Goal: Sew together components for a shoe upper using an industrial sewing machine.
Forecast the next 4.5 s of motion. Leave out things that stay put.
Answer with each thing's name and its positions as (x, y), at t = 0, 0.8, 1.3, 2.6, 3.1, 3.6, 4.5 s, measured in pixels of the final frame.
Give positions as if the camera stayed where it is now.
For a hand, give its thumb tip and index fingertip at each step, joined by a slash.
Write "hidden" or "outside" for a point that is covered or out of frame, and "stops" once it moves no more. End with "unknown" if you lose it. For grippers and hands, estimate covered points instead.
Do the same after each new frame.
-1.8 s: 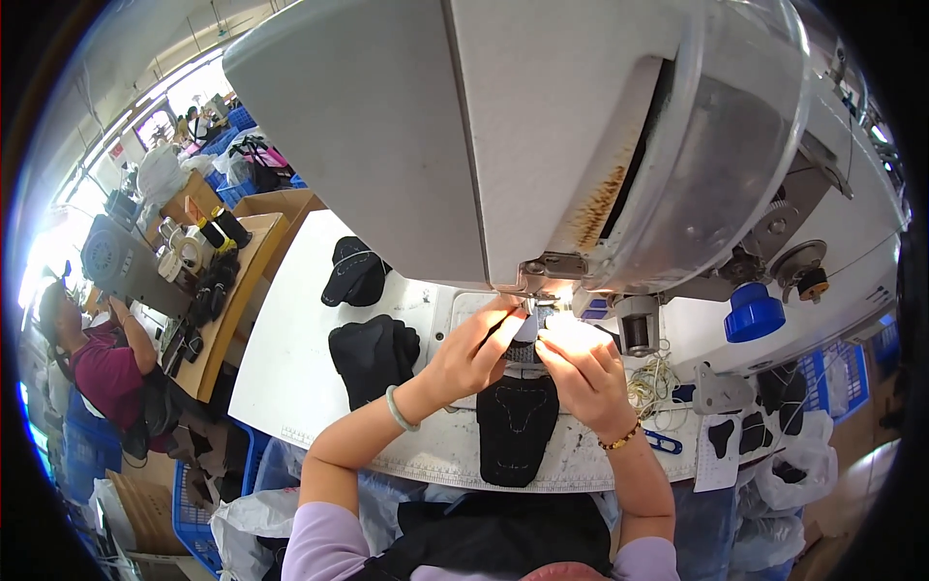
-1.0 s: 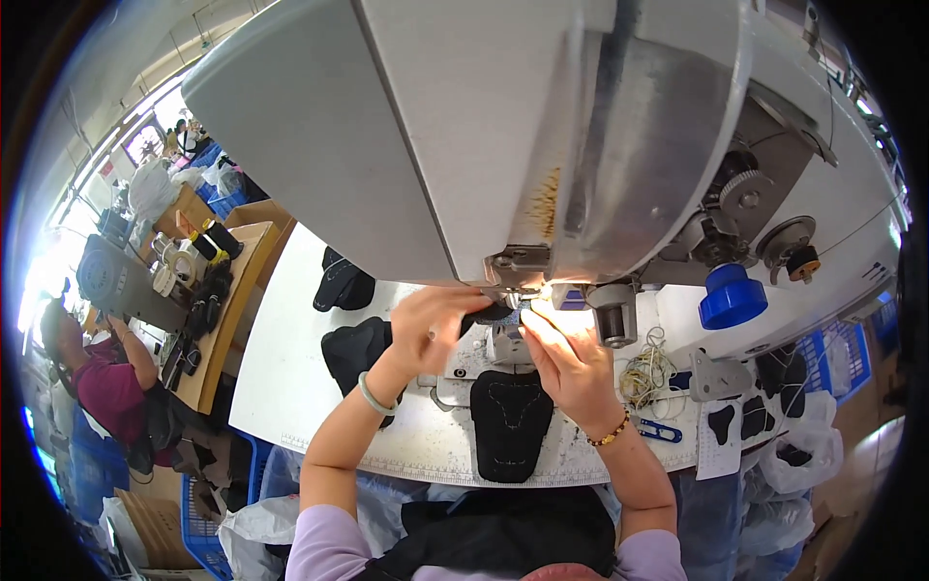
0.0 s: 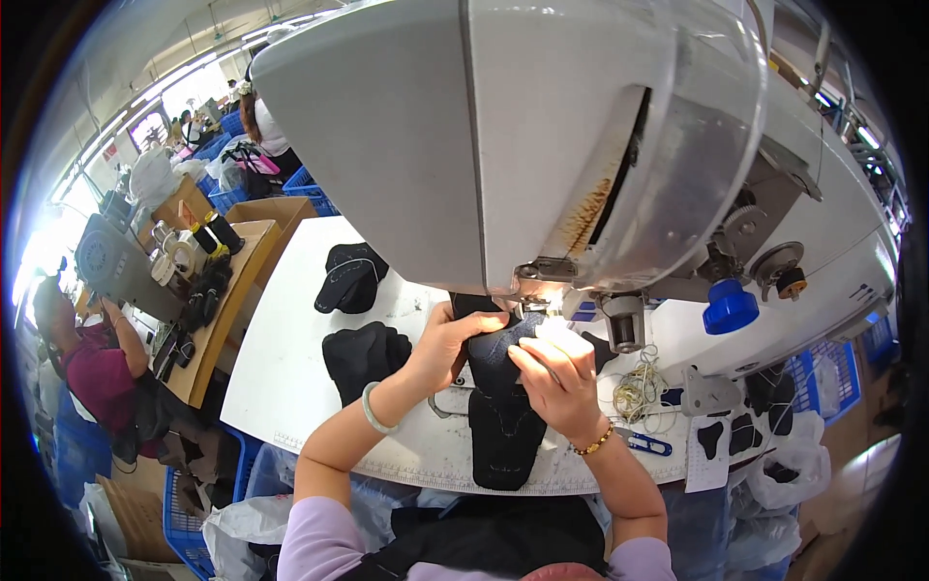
black mesh shoe tongue with sewn patch: (498, 340) (507, 347) (525, 351) (514, 337) (363, 368) stops
black mesh shoe tongue: (505, 437) (505, 437) (505, 437) (505, 437) (505, 437) (505, 431) (510, 379)
small black three-lobed patch: hidden hidden hidden (597, 350) (595, 346) (526, 415) (522, 367)
left hand: (494, 314)/(506, 307) (498, 333)/(507, 324) (519, 336)/(522, 327) (485, 295)/(495, 284) (330, 355)/(302, 328) (494, 412)/(489, 376) (519, 378)/(527, 365)
right hand: (520, 366)/(511, 353) (550, 366)/(541, 352) (568, 359)/(563, 336) (622, 311)/(633, 291) (604, 351)/(610, 337) (543, 420)/(543, 409) (535, 373)/(557, 372)

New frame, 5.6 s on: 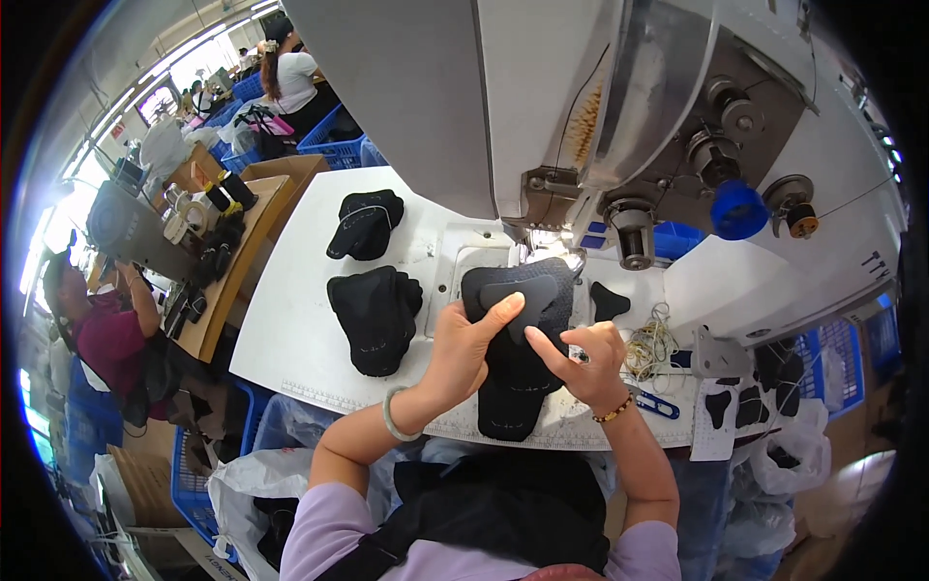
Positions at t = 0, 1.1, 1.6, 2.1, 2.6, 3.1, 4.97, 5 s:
black mesh shoe tongue: (521, 320) (526, 286) (520, 285) (525, 283) (524, 277) (525, 277) (517, 281) (516, 281)
small black three-lobed patch: (520, 302) (529, 261) (524, 257) (517, 255) (506, 254) (493, 270) (512, 280) (510, 279)
left hand: (513, 294)/(524, 294) (505, 249)/(514, 251) (515, 256)/(521, 252) (510, 246)/(518, 239) (510, 253)/(521, 255) (512, 260)/(519, 255) (470, 302)/(466, 273) (472, 307)/(470, 280)
right hand: (549, 339)/(532, 339) (542, 311)/(534, 279) (543, 311)/(533, 277) (568, 311)/(545, 283) (572, 308)/(569, 283) (583, 275)/(591, 256) (558, 311)/(543, 299) (558, 312)/(544, 299)

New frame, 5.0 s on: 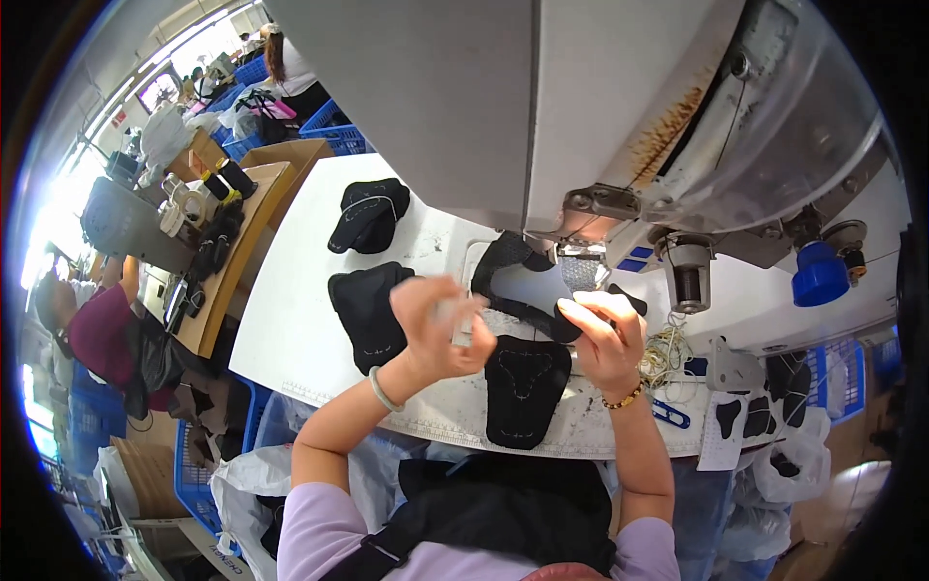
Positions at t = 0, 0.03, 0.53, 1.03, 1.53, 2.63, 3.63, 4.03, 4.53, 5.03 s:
black mesh shoe tongue: (534, 288) (533, 287) (538, 282) (554, 287) (543, 282) (554, 276) (515, 278) (530, 299) (549, 306) (546, 290)
small black three-lobed patch: (528, 286) (527, 286) (540, 283) (564, 288) (549, 278) (552, 268) (512, 270) (520, 295) (551, 298) (545, 283)
left hand: (482, 309)/(479, 279) (485, 314)/(484, 287) (526, 311)/(540, 307) (534, 310)/(548, 298) (510, 289)/(533, 275) (505, 286)/(539, 268) (508, 286)/(528, 252) (490, 306)/(536, 272) (520, 320)/(548, 276) (515, 294)/(533, 268)
right hand: (575, 319)/(562, 309) (575, 320)/(562, 309) (592, 309)/(585, 307) (595, 308)/(585, 305) (567, 315)/(556, 303) (563, 306)/(568, 287) (564, 295)/(569, 281) (551, 318)/(550, 307) (572, 329)/(575, 328) (572, 316)/(561, 305)

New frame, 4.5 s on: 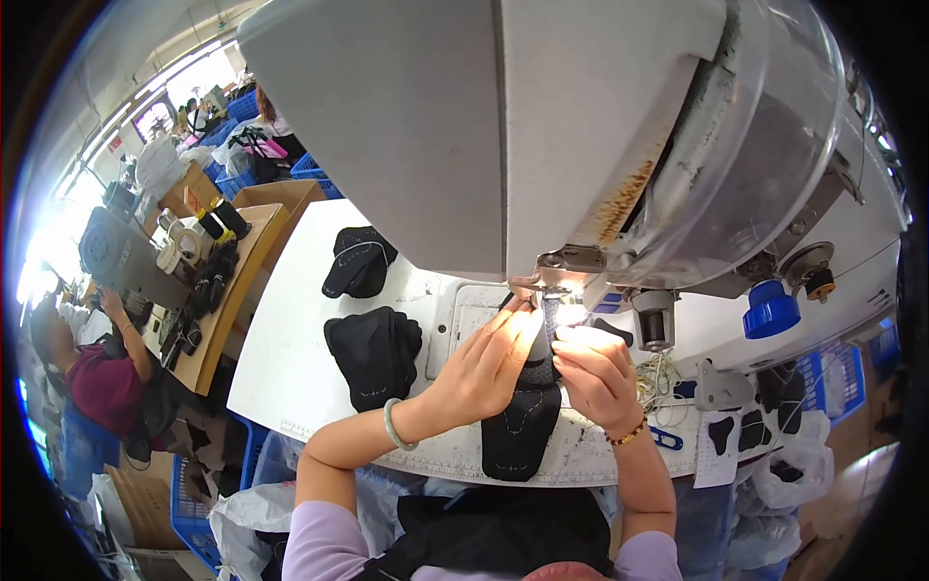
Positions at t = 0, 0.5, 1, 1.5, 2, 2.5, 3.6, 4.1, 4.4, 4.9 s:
black mesh shoe tongue: (534, 346) (534, 329) (530, 319) (514, 310) (497, 316) (512, 330) (541, 334) (535, 331) (533, 332) (522, 332)
small black three-lobed patch: (536, 338) (533, 322) (528, 309) (515, 303) (503, 306) (520, 308) (519, 330) (516, 319) (528, 304) (520, 302)
left hand: (508, 360)/(532, 318) (502, 335)/(518, 311) (501, 318)/(514, 296) (496, 271)/(499, 253) (499, 280)/(509, 273) (506, 306)/(515, 301) (543, 341)/(542, 332) (533, 323)/(526, 307) (508, 309)/(520, 302) (508, 301)/(523, 301)
right hand: (558, 365)/(560, 365) (558, 353)/(547, 344) (552, 353)/(542, 333) (554, 335)/(554, 313) (558, 334)/(558, 314) (539, 357)/(525, 345) (594, 349)/(585, 331) (593, 351)/(577, 331) (583, 347)/(560, 333) (580, 344)/(562, 327)

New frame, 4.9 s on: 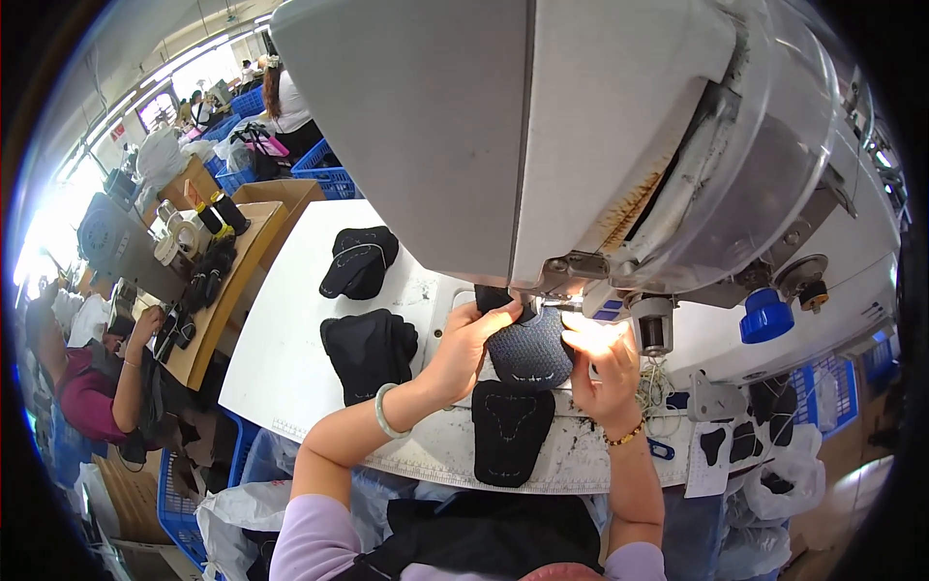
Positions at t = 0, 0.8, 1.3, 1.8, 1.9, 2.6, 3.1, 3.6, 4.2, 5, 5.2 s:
black mesh shoe tongue: (524, 336) (367, 357) stops
black mesh shoe tongue: (512, 431) (512, 431) (510, 430) (513, 386) (522, 370) (516, 368) (512, 376) (514, 355) (527, 338) (530, 343) (534, 346)
small black three-lobed patch: (523, 306) (364, 342) stops
small black three-lobed patch: hidden (600, 345) (522, 424) (529, 394) (537, 376) (521, 356) (512, 364) (521, 328) (525, 315) stops
left hand: (508, 307)/(523, 307) (333, 343)/(322, 341) (492, 413)/(494, 376) (499, 380)/(495, 376) (508, 366)/(508, 354) (518, 365)/(528, 355) (513, 359)/(525, 352) (496, 312)/(508, 310) (510, 298)/(520, 294) (526, 318)/(525, 307) (526, 320)/(527, 314)
right hand: (578, 352)/(561, 333) (604, 362)/(615, 341) (530, 434)/(534, 425) (531, 404)/(539, 392) (534, 387)/(548, 373) (535, 359)/(566, 355) (572, 378)/(568, 374) (540, 364)/(520, 343) (541, 361)/(542, 327) (548, 365)/(542, 340) (551, 369)/(544, 342)

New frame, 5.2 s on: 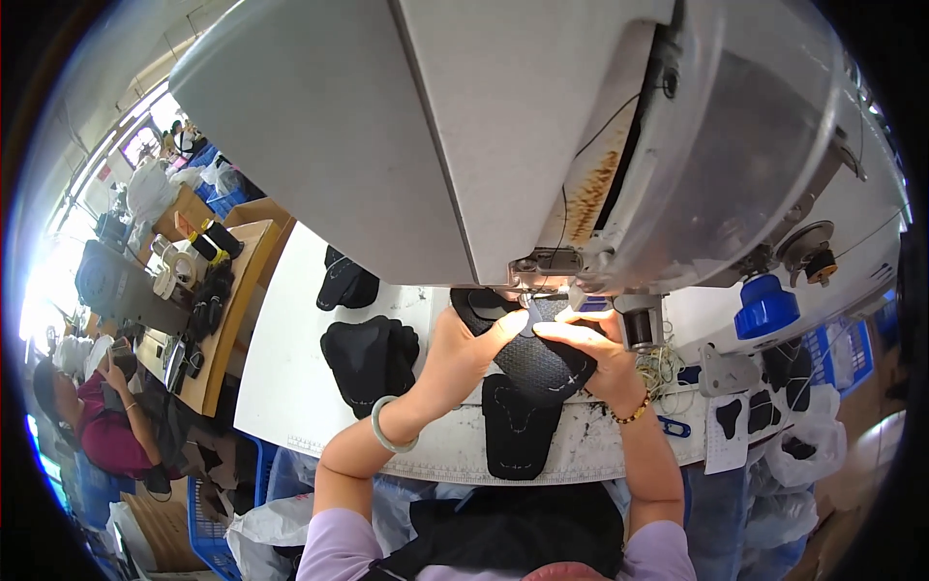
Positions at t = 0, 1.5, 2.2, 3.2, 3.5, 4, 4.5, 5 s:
black mesh shoe tongue: (527, 341) (515, 323) (519, 319) (506, 322) stops
small black three-lobed patch: (511, 314) (506, 304) (486, 310) (499, 327) (516, 330) (510, 323) (504, 323) (512, 324)
left hand: (519, 313)/(519, 306) (496, 304)/(503, 287) (506, 305)/(508, 289) (500, 308)/(504, 296) (506, 315)/(509, 305) (481, 348)/(510, 347) (489, 345)/(509, 346) (511, 344)/(523, 347)
right hand: (553, 359)/(540, 333) (582, 334)/(562, 316) (580, 328)/(584, 309) (584, 330)/(585, 327) (550, 354)/(553, 337) (555, 347)/(541, 342) (553, 354)/(546, 349) (556, 350)/(553, 349)

